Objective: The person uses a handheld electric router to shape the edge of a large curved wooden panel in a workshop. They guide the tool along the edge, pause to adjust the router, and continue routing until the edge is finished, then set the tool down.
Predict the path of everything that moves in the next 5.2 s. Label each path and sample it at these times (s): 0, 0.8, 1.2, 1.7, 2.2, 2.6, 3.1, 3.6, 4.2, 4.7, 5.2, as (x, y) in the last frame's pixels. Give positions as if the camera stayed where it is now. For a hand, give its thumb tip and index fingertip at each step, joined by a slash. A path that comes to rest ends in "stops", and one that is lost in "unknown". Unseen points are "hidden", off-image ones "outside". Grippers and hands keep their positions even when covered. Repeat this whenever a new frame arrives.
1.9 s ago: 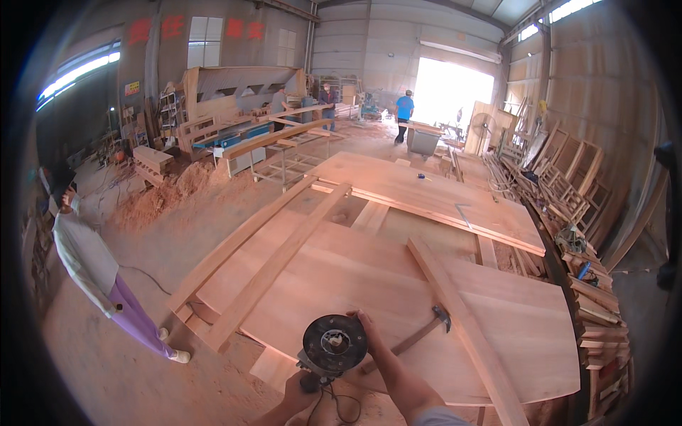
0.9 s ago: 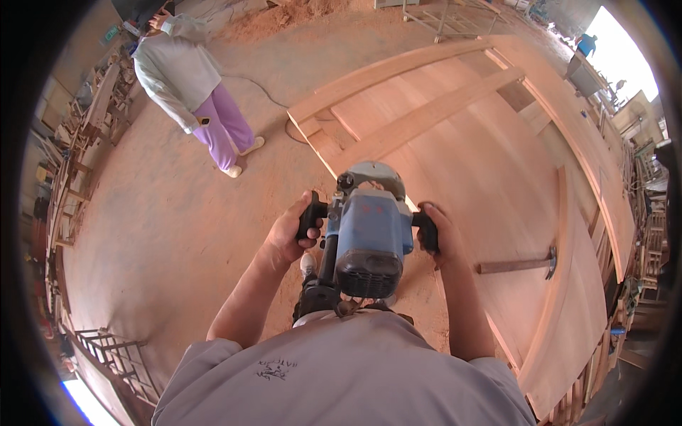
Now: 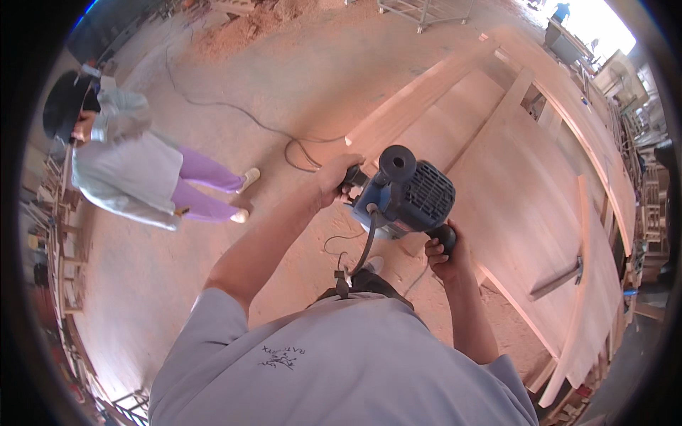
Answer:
blue electric plunge router: (403, 198) (407, 199) (419, 249) (377, 313) (397, 319) (391, 286) (402, 263) (370, 213) (389, 211) (391, 217) (382, 192)
left hand: (360, 155)/(362, 165) (365, 172)/(371, 169) (363, 251)/(387, 236) (392, 295)/(439, 265) (389, 287)/(420, 272) (392, 251)/(419, 219) (390, 246)/(408, 202) (336, 191)/(342, 171) (357, 190)/(362, 176) (354, 194)/(359, 176) (344, 188)/(350, 171)
right hand: (450, 217)/(437, 228) (474, 189)/(471, 195) (473, 209)/(494, 162) (397, 312)/(444, 274) (393, 300)/(453, 272) (425, 346)/(419, 340) (410, 274)/(401, 247) (412, 250)/(411, 243) (436, 243)/(430, 241) (436, 253)/(433, 244) (442, 269)/(441, 269)

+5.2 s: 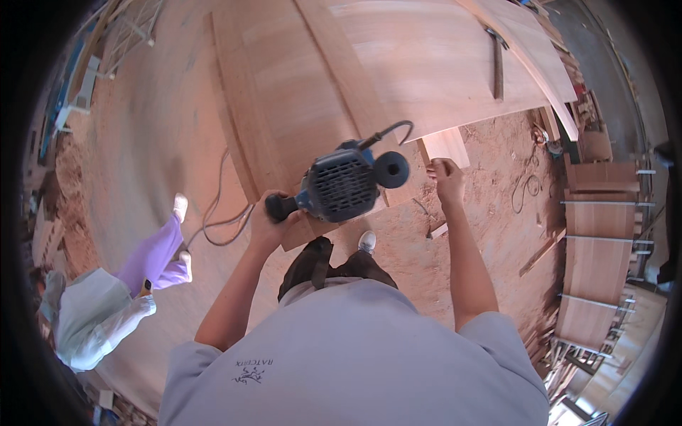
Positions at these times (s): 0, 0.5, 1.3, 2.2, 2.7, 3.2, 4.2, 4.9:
black power cord with plug: (405, 128) (437, 149) (498, 240) outside outside (381, 316) (315, 274) (187, 233)
left hand: (301, 213)/(284, 197) (334, 255)/(323, 242) (503, 239)/(517, 235) (441, 344)/(451, 331) (348, 404)/(348, 383) (241, 316)/(236, 323) (221, 285)/(215, 279) (185, 200)/(186, 194)
right hand: (427, 157)/(423, 156) (420, 166)/(426, 172) (435, 272)/(418, 269) (535, 406)/(482, 412) unknown

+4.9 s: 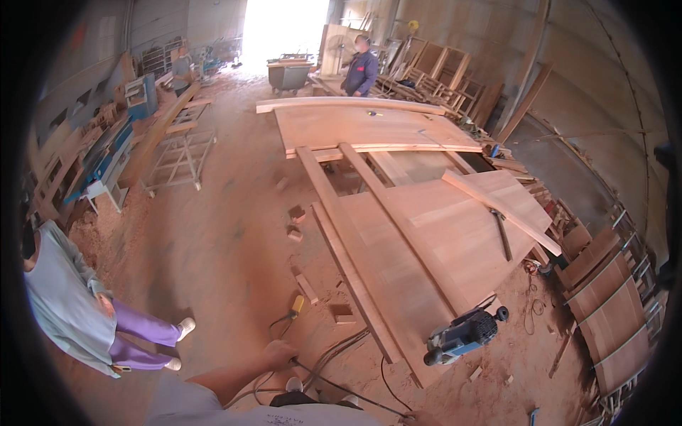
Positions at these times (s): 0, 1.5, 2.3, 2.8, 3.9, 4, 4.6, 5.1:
black power cord with plug: (346, 391) (338, 346) (341, 347) (343, 348) (340, 345) (338, 344) (339, 352) (339, 352)
left hand: (296, 367)/(295, 362) (315, 361)/(315, 363) (322, 333)/(323, 336) (319, 332)/(320, 335) (317, 326)/(318, 328) (316, 326)/(316, 328) (312, 373)/(311, 371) (247, 394)/(249, 396)
right hand: (398, 415)/(396, 417) (315, 313)/(317, 314) (312, 309)/(314, 309) (314, 309)/(315, 309) (306, 309)/(308, 310) (306, 310)/(308, 310) (292, 358)/(294, 356) outside

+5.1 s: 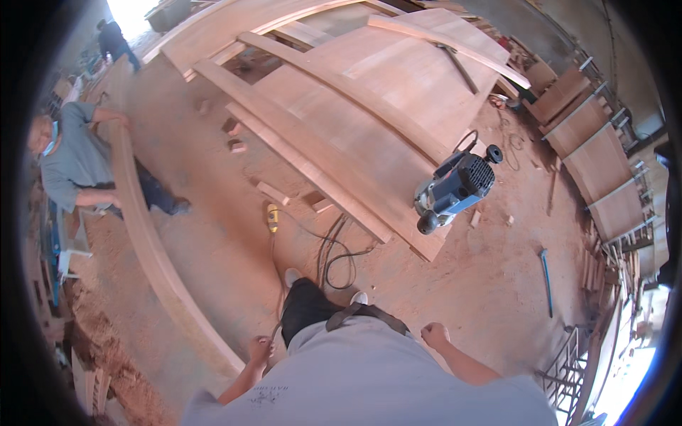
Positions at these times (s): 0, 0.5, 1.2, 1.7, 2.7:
left hand: (271, 338)/(273, 339) (303, 262)/(301, 257) (392, 301)/(386, 297) (410, 257)/(398, 233) (429, 238)/(420, 217)
right hand: (420, 330)/(422, 333) (387, 277)/(387, 280) (476, 255)/(472, 257) (470, 279)/(470, 277) (566, 250)/(563, 241)

